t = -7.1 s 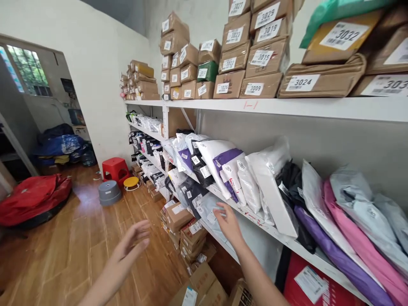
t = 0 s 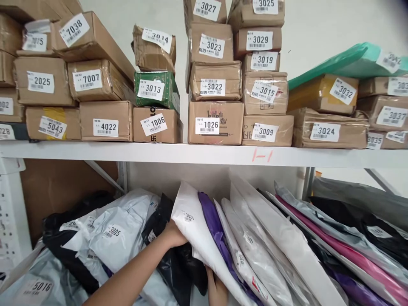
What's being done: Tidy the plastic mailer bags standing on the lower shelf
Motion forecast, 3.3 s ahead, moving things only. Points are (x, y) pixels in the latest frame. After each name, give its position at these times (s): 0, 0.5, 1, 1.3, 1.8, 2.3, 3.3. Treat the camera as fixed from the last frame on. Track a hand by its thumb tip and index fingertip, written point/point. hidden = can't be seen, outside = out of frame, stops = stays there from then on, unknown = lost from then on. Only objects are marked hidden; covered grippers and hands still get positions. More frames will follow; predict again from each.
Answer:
white padded mailer 3023: hidden (186, 232) (186, 232) (192, 232) (199, 228) (190, 231) (176, 231)
dark purple mailer: (220, 238) (220, 238) (220, 238) (220, 238) (218, 224) (211, 230) (206, 226)
black mailer 3014: (159, 238) (146, 241) (140, 229) (140, 232) (140, 232) (140, 232) hidden

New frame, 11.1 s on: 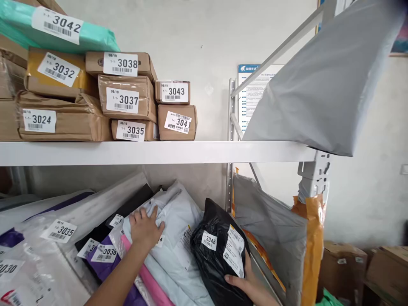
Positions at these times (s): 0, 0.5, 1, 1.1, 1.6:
pale grey mailer 3043: (143, 223) (131, 230) stops
pale grey mailer 3044: (175, 247) (163, 245) (168, 232) stops
black mailer 3046: (220, 253) (210, 248) (206, 241) (206, 242) (209, 239)
left hand: (160, 220)/(154, 205) (143, 228)/(140, 222) (198, 219)/(200, 208) (223, 236)/(224, 228) (231, 238)/(230, 232)
right hand: (231, 274)/(242, 247) (220, 266)/(221, 246) (213, 262)/(215, 236) (214, 263)/(216, 238) (233, 255)/(227, 240)

